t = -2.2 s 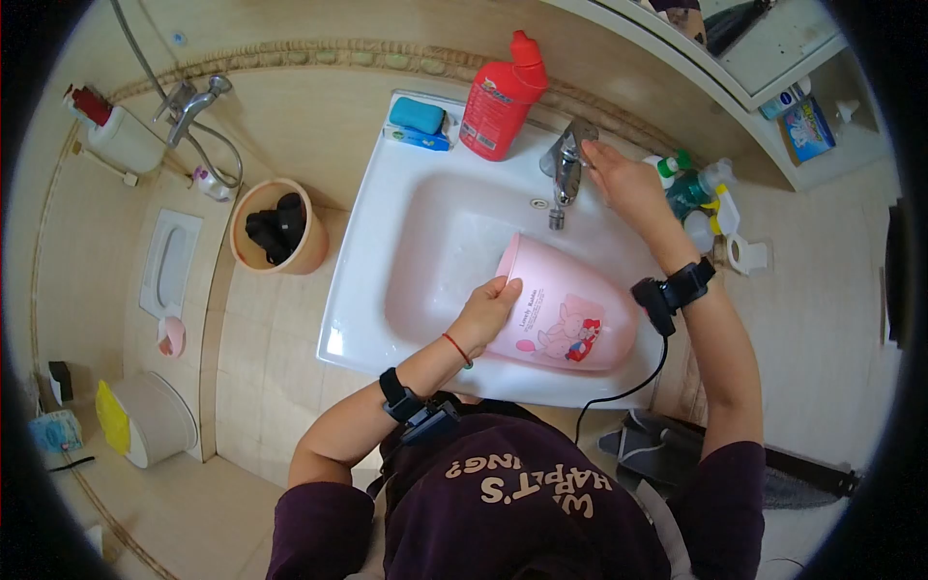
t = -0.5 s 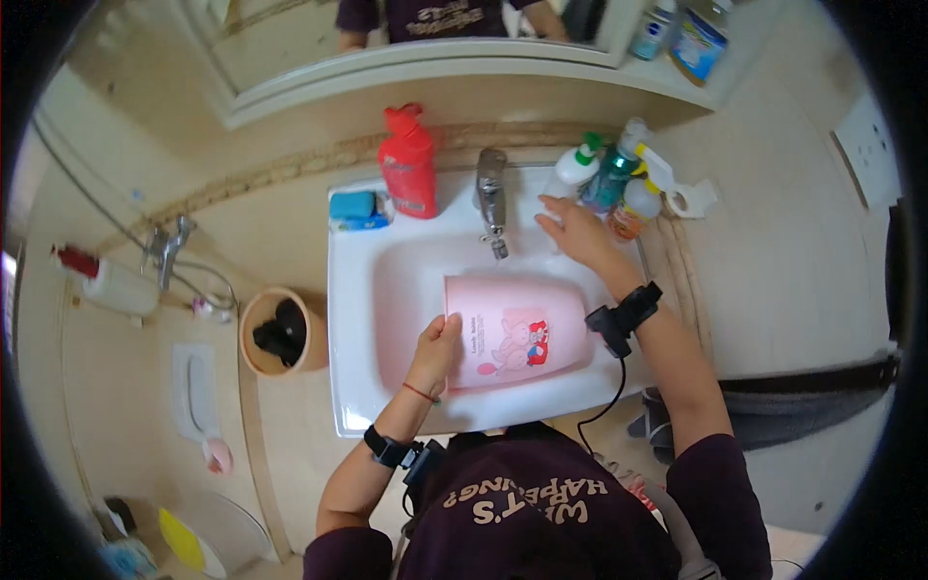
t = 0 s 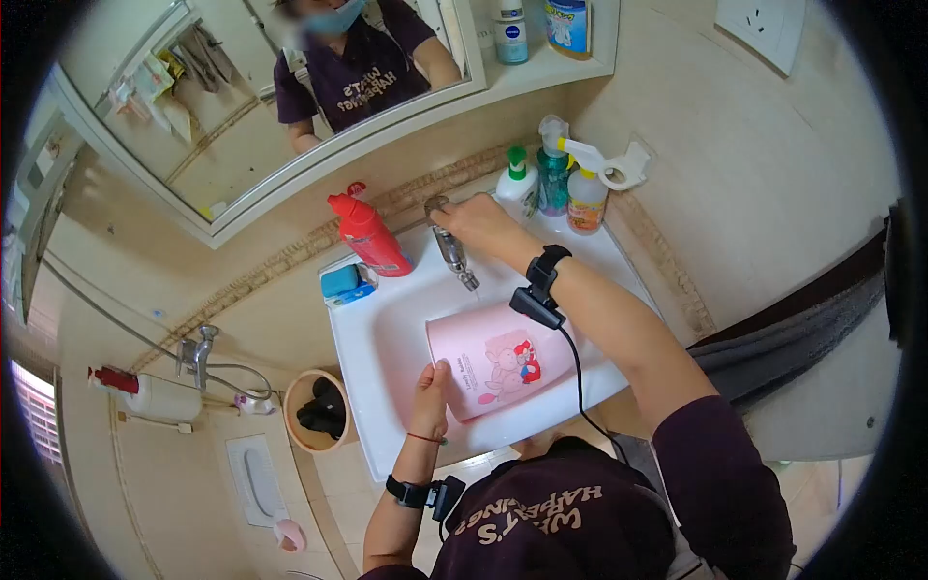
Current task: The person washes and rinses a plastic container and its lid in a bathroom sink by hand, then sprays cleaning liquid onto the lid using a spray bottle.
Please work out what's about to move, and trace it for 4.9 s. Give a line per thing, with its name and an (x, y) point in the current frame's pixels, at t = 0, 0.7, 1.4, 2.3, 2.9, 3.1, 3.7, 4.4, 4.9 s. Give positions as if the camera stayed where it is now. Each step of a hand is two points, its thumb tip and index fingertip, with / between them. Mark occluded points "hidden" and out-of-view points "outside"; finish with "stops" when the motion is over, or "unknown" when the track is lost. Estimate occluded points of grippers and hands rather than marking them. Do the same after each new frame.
pink plastic bin: (497, 358) (492, 356) (511, 359) (518, 345) (539, 349) (549, 350) (536, 358) (443, 381) (392, 364)
crumpled white wipe: hidden (551, 285) hidden hidden hidden hidden hidden (570, 367) (510, 295)
left hand: (440, 363)/(451, 362) (435, 365)/(442, 363) (462, 342)/(469, 337) (451, 341)/(462, 339) (493, 325)/(501, 327) (509, 317)/(516, 321) (490, 328)/(503, 333) (375, 374)/(390, 376) (340, 382)/(356, 386)
right hand: (453, 224)/(445, 216) (545, 291)/(545, 278) (570, 366)/(569, 364) (572, 374)/(569, 371) (549, 357)/(548, 356) (546, 358)/(546, 356) (562, 365)/(562, 363) (565, 363)/(566, 359) (511, 306)/(509, 297)

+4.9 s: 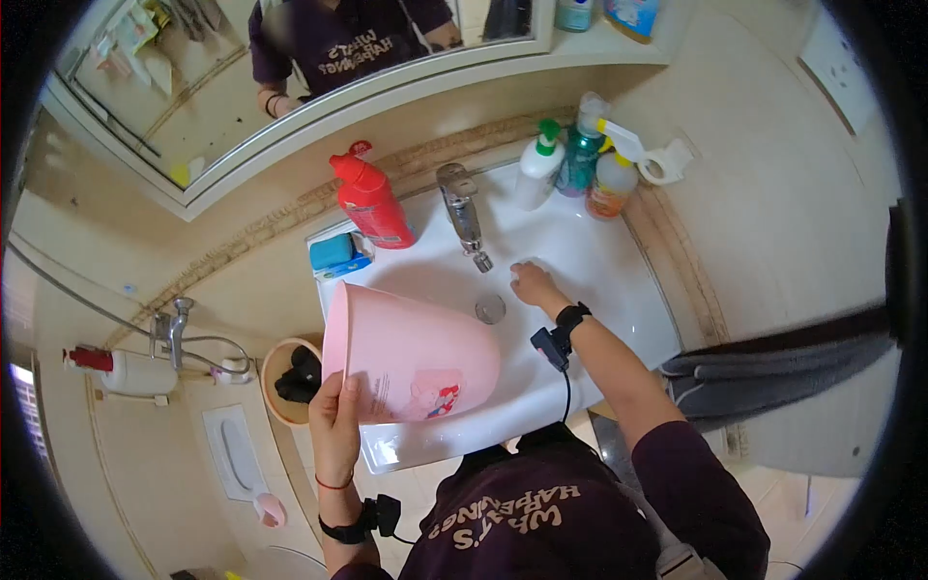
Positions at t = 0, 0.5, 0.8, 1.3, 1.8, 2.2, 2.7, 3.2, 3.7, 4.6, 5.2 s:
pink plastic bin: (410, 355) (409, 345) (404, 345) (399, 350) (391, 360) (390, 361) (393, 363) (381, 369) (387, 365) (417, 358) (423, 354)
chrome faucet handle: (455, 181) (455, 181) (455, 181) (455, 181) (448, 182) (450, 183) (458, 182) (458, 182) (448, 180) (437, 188) (449, 179)
left hand: (352, 378)/(368, 380) (375, 375)/(384, 374) (376, 375)/(385, 375) (378, 378)/(388, 379) (382, 378)/(391, 388) (383, 373)/(393, 385) (380, 386)/(393, 387) (371, 395)/(385, 395) (377, 391)/(391, 394) (396, 386)/(406, 382) (401, 379)/(410, 374)
right hand: (515, 284)/(513, 275) (495, 304)/(497, 285) (473, 277)/(470, 263) (473, 266)/(472, 266) (462, 205)/(451, 180) (459, 205)/(449, 182) (500, 254)/(495, 257) (482, 271)/(480, 273) (457, 206)/(440, 194) (433, 201)/(432, 196) (434, 204)/(443, 195)

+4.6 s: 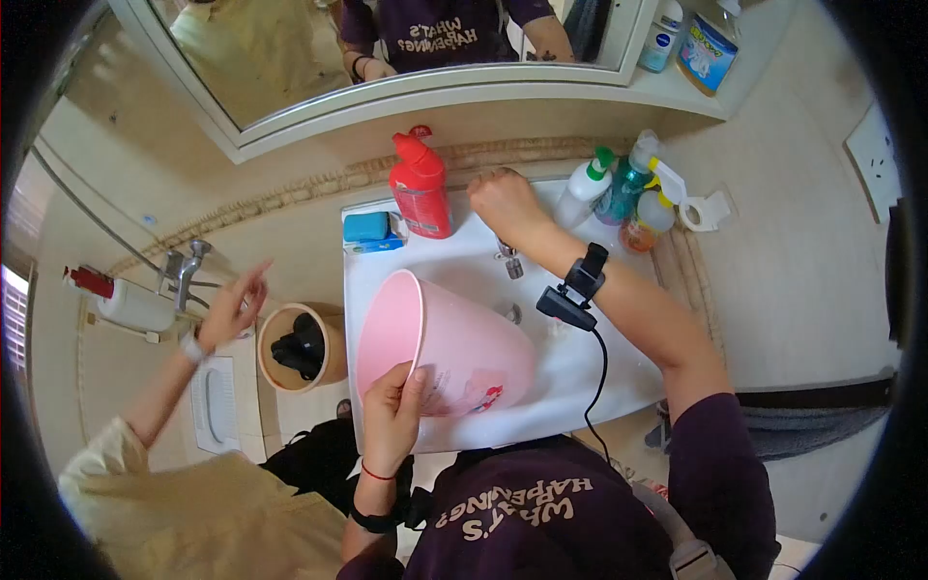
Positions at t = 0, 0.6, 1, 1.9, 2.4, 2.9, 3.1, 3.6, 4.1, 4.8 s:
pink plastic bin: (445, 348) (452, 346) (460, 348) (468, 350) (485, 348) (505, 347) (516, 342) (500, 355) (466, 362) (463, 360)
chrome faucet handle: (489, 188) (503, 182) (503, 183) (507, 183) stops
left hand: (420, 372)/(428, 370) (426, 366)/(434, 363) (431, 368)/(435, 363) (455, 287)/(463, 302) (437, 358)/(442, 363) (454, 347)/(460, 347) (458, 333)/(464, 333) (424, 320)/(442, 332) (399, 329)/(415, 334) (394, 331)/(410, 335)
right hand: (485, 200)/(485, 195) (488, 203)/(497, 196) (497, 207)/(501, 196) (537, 181)/(532, 185) (545, 179)/(535, 184) (646, 247)/(625, 239) (631, 263)/(610, 261) (555, 340)/(552, 331) (524, 306)/(520, 305) (509, 290)/(501, 293)

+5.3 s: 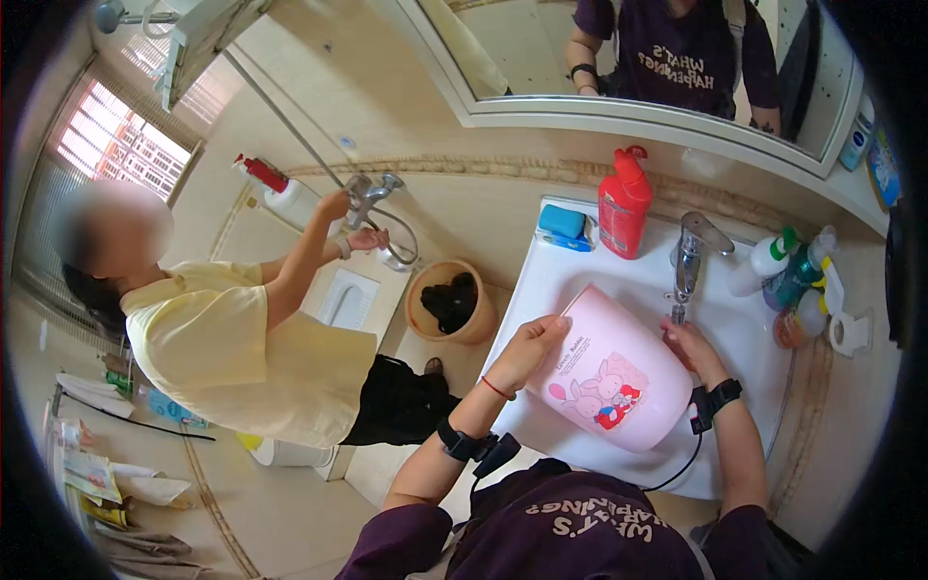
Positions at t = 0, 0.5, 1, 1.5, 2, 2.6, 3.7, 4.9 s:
pink plastic bin: (612, 370) (612, 371) (657, 399) (700, 398) (692, 407) (692, 408) (690, 388) (595, 426)
crumpled white wipe: hidden hidden hidden (754, 453) (747, 462) (761, 439) (785, 361) (706, 422)
left hand: (565, 321)/(576, 331) (577, 325)/(587, 337) (612, 329)/(626, 338) (685, 321)/(689, 330) (674, 328)/(682, 342) (646, 337)/(660, 349) (596, 366)/(616, 365) (534, 431)/(539, 433)
right hand: (666, 320)/(665, 331) (676, 326)/(666, 346) (723, 378)/(713, 396) (769, 411)/(751, 424) (764, 431)/(746, 444) (774, 406)/(756, 420) (775, 357)/(771, 357) (695, 416)/(692, 417)

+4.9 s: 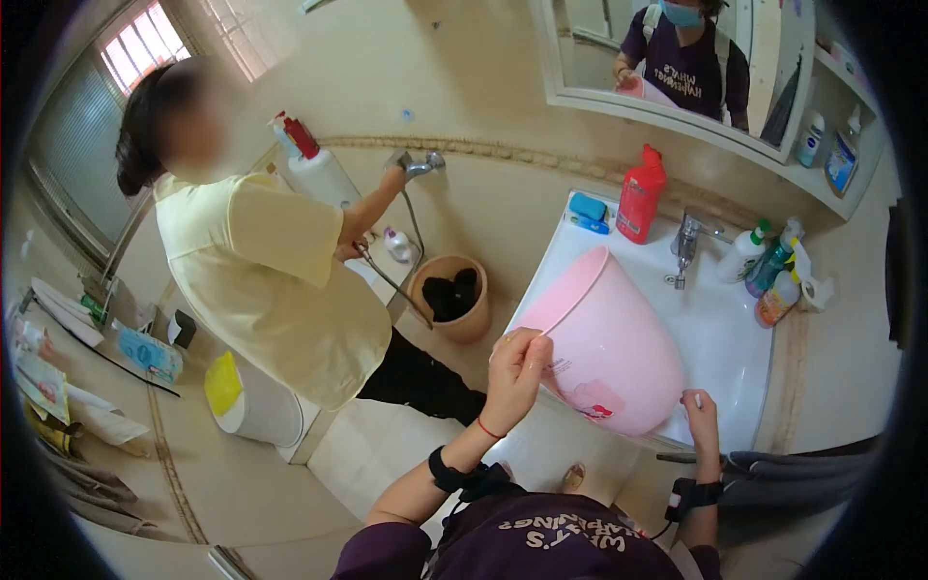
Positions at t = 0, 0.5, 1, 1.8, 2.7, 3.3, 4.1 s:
pink plastic bin: (602, 342) (523, 353) (461, 392) (404, 484) (408, 470) (404, 483) (339, 476)
crumpled white wipe: (697, 402) (663, 404) (673, 388) (647, 342) (641, 388) (625, 349) (392, 445)
left hand: (542, 341)/(546, 350) (463, 353)/(470, 363) (411, 419)/(410, 421) (411, 503)/(407, 503) (406, 490)/(402, 489) (402, 497)/(398, 497) (337, 480)/(340, 486)
right hand: (687, 393)/(684, 396) (655, 407)/(666, 390) (660, 390)/(664, 383) (639, 351)/(636, 344) (638, 388)/(644, 374) (629, 336)/(625, 334) (386, 426)/(385, 435)

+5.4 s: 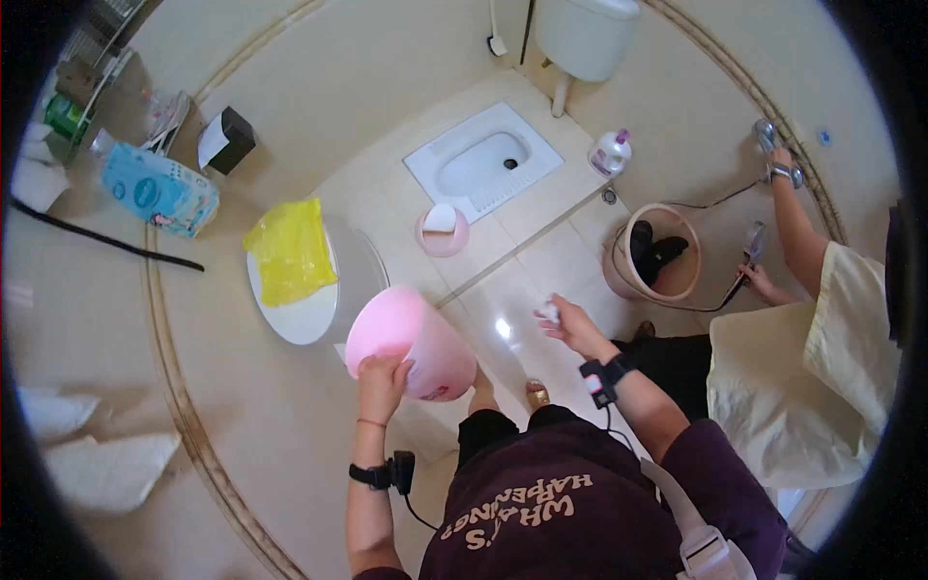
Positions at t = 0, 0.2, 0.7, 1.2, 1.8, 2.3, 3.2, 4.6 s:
pink plastic bin: (410, 344) (428, 269) (444, 185) (465, 101) (509, 176) (369, 176) (356, 188) (356, 188)
pink and white swing lid: (442, 229) (442, 229) (442, 229) (442, 229) (442, 229) (442, 229) (457, 229) (478, 210)
crumpled white wipe: (548, 312) (583, 306) (594, 293) (585, 265) (555, 319) (522, 261) (553, 300) hidden
left hand: (410, 363)/(403, 368) (433, 289)/(427, 290) (430, 172)/(426, 171) (476, 111)/(472, 110) (507, 193)/(507, 191) (384, 182)/(381, 182) (438, 232)/(423, 227) (466, 211)/(467, 208)
right hand: (555, 295)/(545, 305) (595, 290)/(581, 299) (604, 282)/(596, 283) (594, 255)/(585, 262) (567, 312)/(558, 315) (524, 254)/(520, 259) (556, 289)/(552, 295) (545, 265)/(546, 267)

